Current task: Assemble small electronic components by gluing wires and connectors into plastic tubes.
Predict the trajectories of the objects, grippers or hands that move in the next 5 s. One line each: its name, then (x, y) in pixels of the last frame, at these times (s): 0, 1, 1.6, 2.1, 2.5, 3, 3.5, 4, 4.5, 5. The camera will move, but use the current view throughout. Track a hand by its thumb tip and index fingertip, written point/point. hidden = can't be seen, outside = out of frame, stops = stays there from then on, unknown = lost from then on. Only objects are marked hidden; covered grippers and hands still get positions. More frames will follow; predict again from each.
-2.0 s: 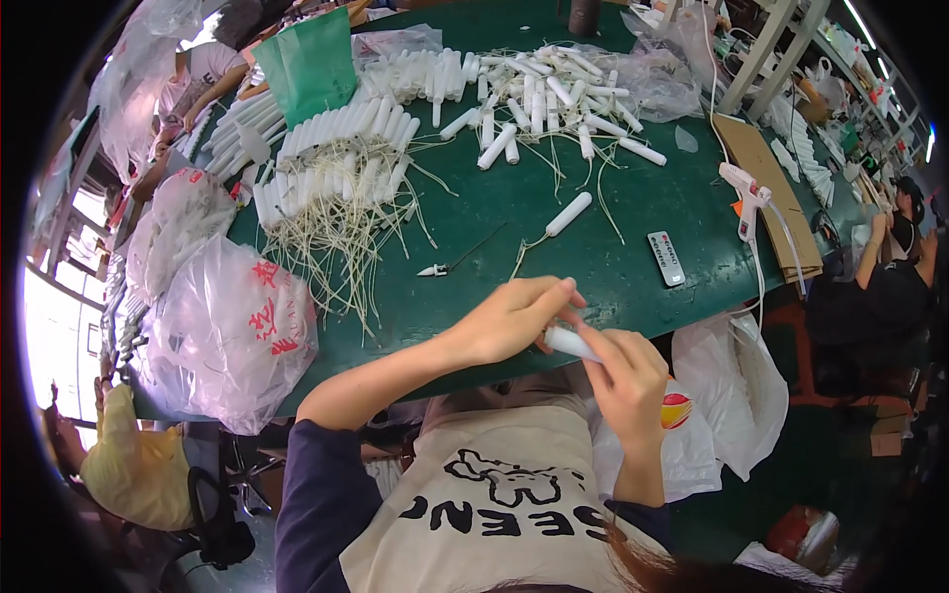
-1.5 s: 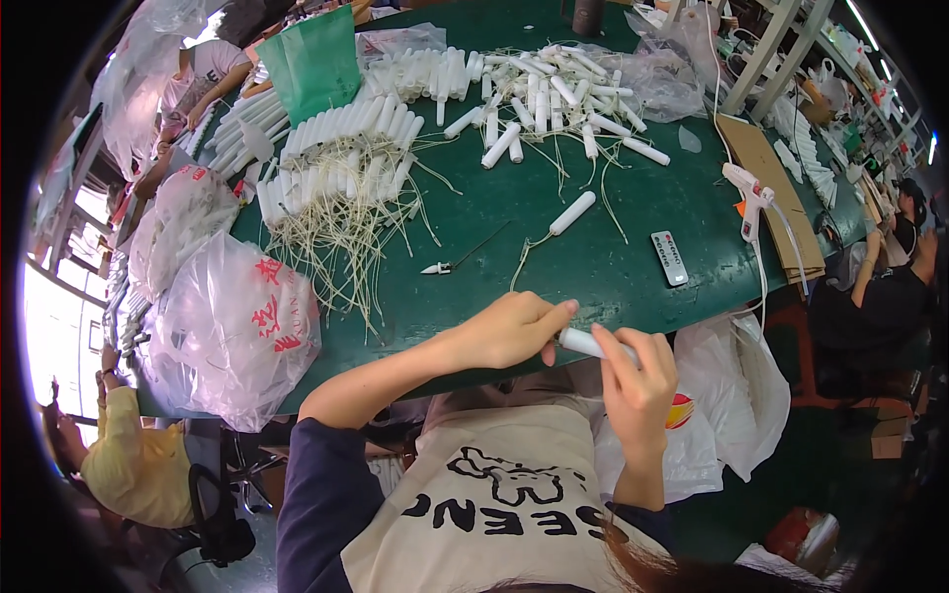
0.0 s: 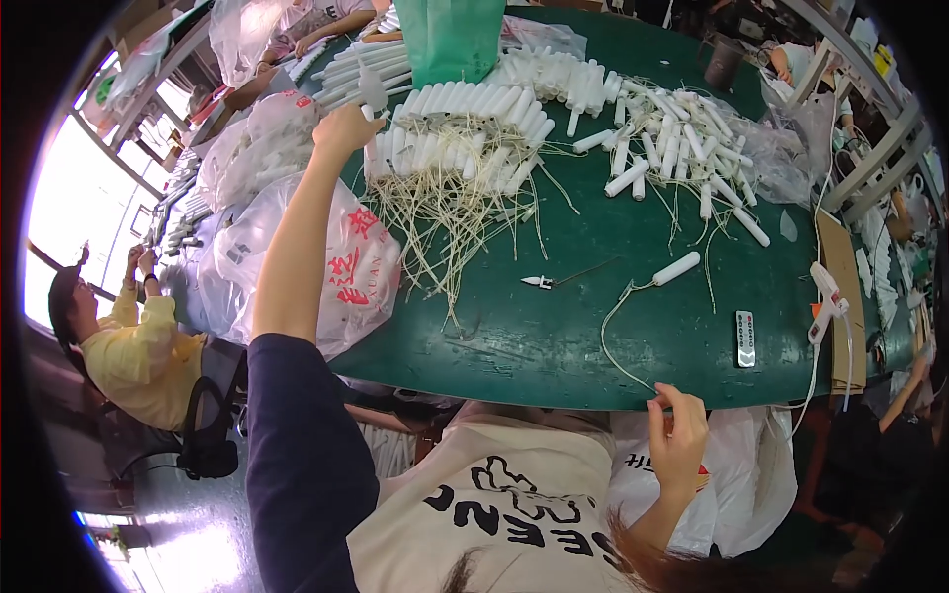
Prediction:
white plastic candle tube with string: (627, 178) (627, 178) (628, 176) (729, 170) (575, 528) (641, 426) (637, 417) (633, 415) stops
yellow battery: hidden hidden hidden hidden hidden hidden (622, 381) (610, 385) (615, 407) (625, 378)
left hand: (384, 124)/(356, 125) (399, 121)/(372, 124) (619, 196)/(598, 185) (662, 173)/(632, 191) (544, 525)/(529, 492) (642, 360)/(643, 361) (641, 354)/(657, 332) (631, 383)/(681, 337) (635, 387)/(685, 350) (650, 362)/(682, 330)
right hand: (653, 405)/(659, 392) (660, 410)/(664, 403) (667, 420)/(670, 414) (707, 424)/(713, 416) (716, 516)/(713, 469) (617, 435)/(629, 412) (617, 426)/(631, 405) (614, 421)/(630, 401) (608, 417)/(622, 395) (608, 415)/(622, 394)

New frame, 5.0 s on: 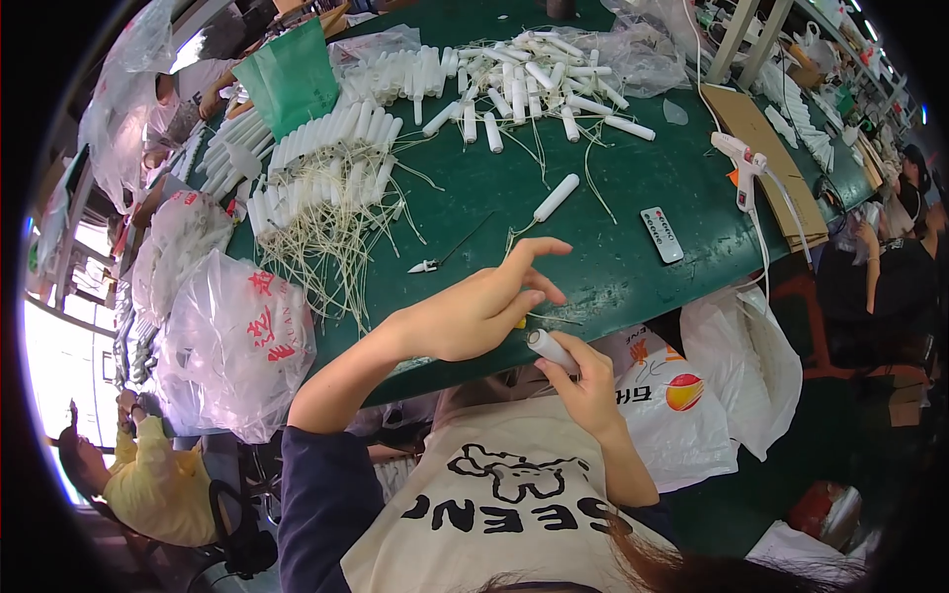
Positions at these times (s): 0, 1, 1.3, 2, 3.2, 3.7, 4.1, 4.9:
white plastic candle tube with string: (553, 351) (560, 354) (551, 355) (571, 348) (544, 376) (544, 371) (543, 361) (544, 361)
LED flame tip on a thin metal strip: (442, 262) (413, 261) (404, 261) (504, 344) (491, 379) (483, 376) (486, 373) (494, 370)
small gray remote control: (661, 234) (661, 234) (661, 234) (661, 234) (657, 228) (661, 239) (638, 293) (637, 251)
left hand: (537, 296)/(562, 252) (465, 236)/(458, 231) (454, 228)/(446, 227) (550, 325)/(547, 325) (530, 369)/(547, 374) (526, 362)/(543, 368) (526, 357)/(544, 361) (528, 354)/(544, 360)
right hand: (539, 364)/(545, 339) (543, 366)/(550, 339) (539, 369)/(545, 344) (552, 357)/(560, 332) (648, 230)/(674, 226) (649, 250)/(676, 234) (633, 284)/(627, 276) (645, 233)/(640, 250)

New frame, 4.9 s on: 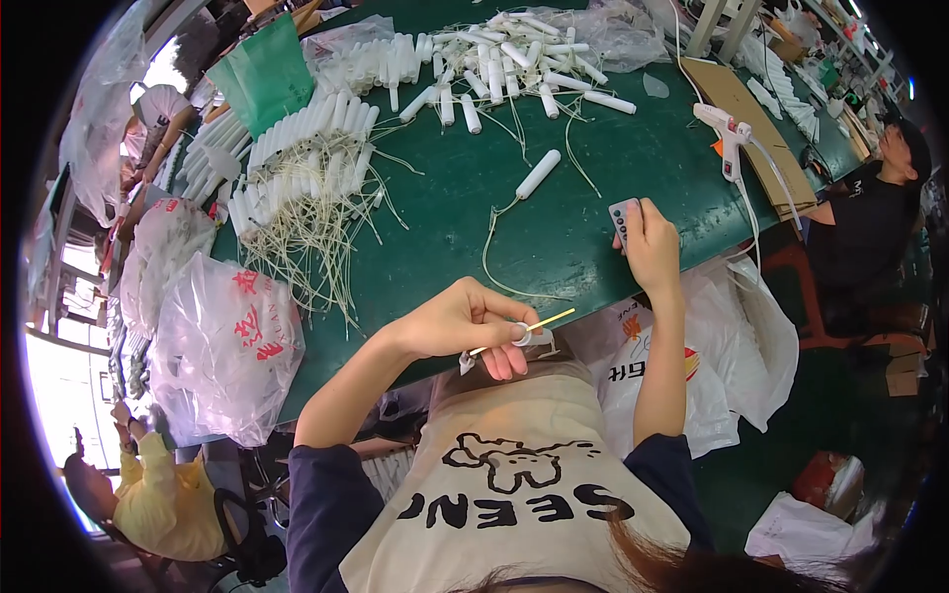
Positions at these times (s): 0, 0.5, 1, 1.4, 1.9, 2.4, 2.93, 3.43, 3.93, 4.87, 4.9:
small gray remote control: (623, 222) (643, 296) (624, 336) (623, 359) (585, 377) (587, 368) (591, 375) (596, 369) (625, 343) (632, 196) (631, 196)
right hand: (630, 204)/(627, 222) (635, 275)/(640, 301) (623, 319)/(625, 342) (619, 340)/(618, 364) (576, 357)/(582, 376) (580, 360)/(587, 373) (581, 362)/(583, 377) (587, 351)/(586, 372) (621, 321)/(616, 346) (638, 182)/(647, 178) (637, 187)/(643, 182)

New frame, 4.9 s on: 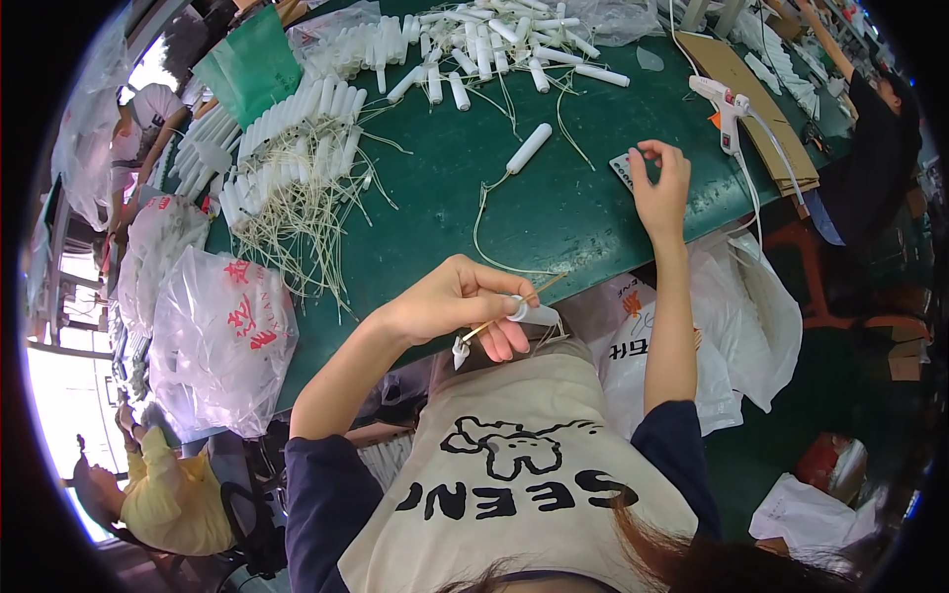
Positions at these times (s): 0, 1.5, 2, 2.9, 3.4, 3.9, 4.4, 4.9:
white plastic candle tube with string: (534, 313) (597, 257) (588, 264) (567, 282) (592, 270) (580, 286) (734, 342) (617, 302)
LED flame tip on a thin metal strip: (474, 332) (521, 191) (521, 191) (521, 191) (521, 191) (521, 191) (564, 192) (546, 303)
left hand: (511, 310)/(533, 313) (577, 186)/(591, 226) (559, 219)/(558, 266) (557, 244)/(561, 283) (531, 230)/(554, 205) (546, 253)/(577, 220) (556, 192)/(552, 181) (602, 270)/(601, 261)
right hand: (632, 160)/(638, 155) (615, 270)/(612, 243) (615, 274)/(605, 244) (577, 290)/(555, 265) (592, 281)/(596, 255) (584, 291)/(586, 265) (700, 359)/(693, 311) (605, 322)/(603, 296)

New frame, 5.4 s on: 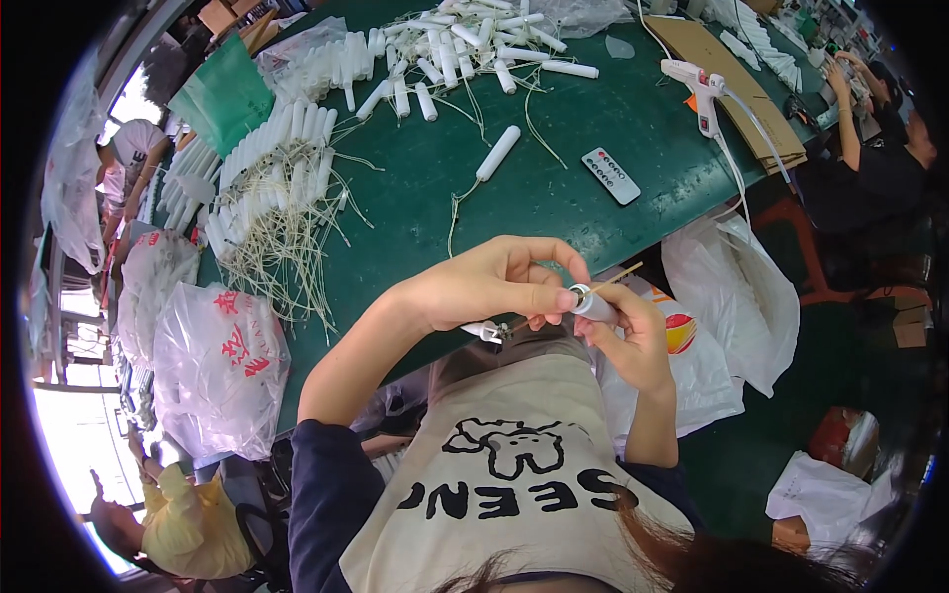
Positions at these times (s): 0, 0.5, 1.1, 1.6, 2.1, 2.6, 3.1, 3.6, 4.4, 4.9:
white plastic candle tube with string: (593, 304) (566, 316) (540, 353) (538, 346) (539, 343) (536, 339) (542, 336) (537, 340) (548, 332) (543, 331)
LED flame tip on a thin metal strip: (509, 329) (503, 334) (487, 367) (486, 363) (488, 359) (486, 357) (493, 357) (483, 365) (496, 357) (485, 370)
small gray remote control: (611, 175) (611, 175) (604, 169) (624, 184) (613, 296) (617, 275) (615, 264) (620, 271) (585, 316) (575, 314)
left hand: (574, 300)/(580, 283) (549, 315)/(566, 321) (529, 360)/(550, 356) (532, 349)/(550, 346) (529, 351)/(552, 345) (528, 345)/(548, 342) (536, 340)/(555, 338) (532, 343)/(549, 342) (539, 341)/(559, 326) (541, 342)/(552, 329)
right hand: (580, 324)/(577, 295) (557, 338)/(553, 308) (589, 172)/(617, 155) (605, 191)/(627, 171) (609, 277)/(606, 296) (608, 258)/(611, 284) (611, 246)/(607, 265) (618, 251)/(611, 269) (551, 338)/(547, 312) (545, 335)/(545, 307)

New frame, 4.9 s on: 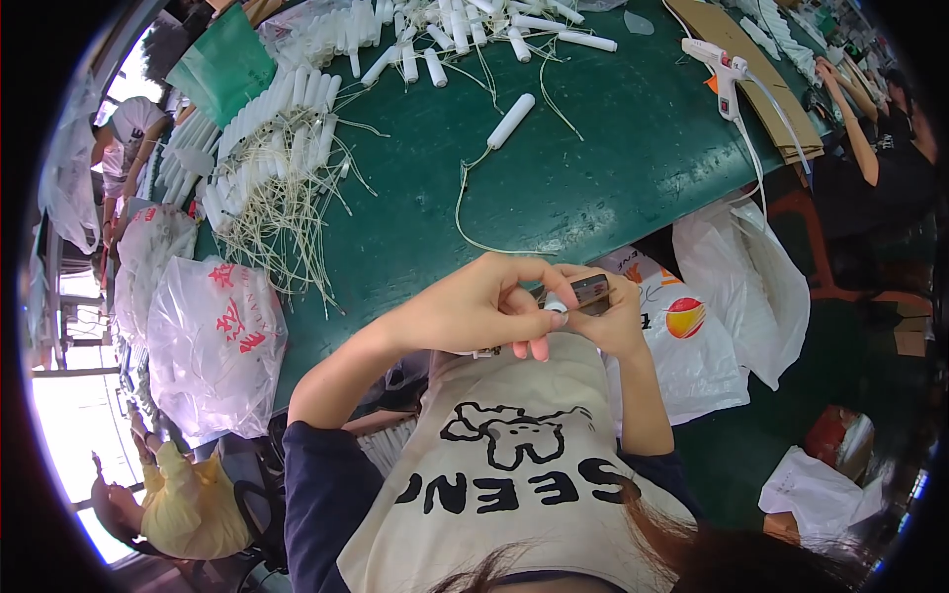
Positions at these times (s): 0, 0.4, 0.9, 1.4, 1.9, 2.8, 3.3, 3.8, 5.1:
white plastic candle tube with string: (556, 308) (552, 327) (535, 342) (528, 339) (525, 333) (524, 328) (521, 325) (516, 328) (512, 330)
LED flame tip on a thin metal strip: (495, 348) (502, 356) (483, 366) (479, 366) (473, 365) (476, 355) (475, 350) (464, 354) (463, 354)
small gray remote control: (589, 292) (587, 306) (623, 307) (608, 310) (606, 311) (595, 328) (590, 314) stops
left hand: (556, 321)/(567, 307) (545, 337)/(570, 334) (535, 346)/(548, 351) (523, 345)/(538, 348) (528, 336)/(541, 344) (526, 332)/(537, 338) (523, 329)/(534, 335) (518, 331)/(530, 339) (508, 337)/(516, 343)
right hand: (556, 312)/(558, 284) (556, 333)/(560, 304) (635, 283)/(613, 294) (605, 291)/(603, 315) (602, 292)/(601, 314) (587, 316)/(597, 336) (586, 305)/(593, 323) stops

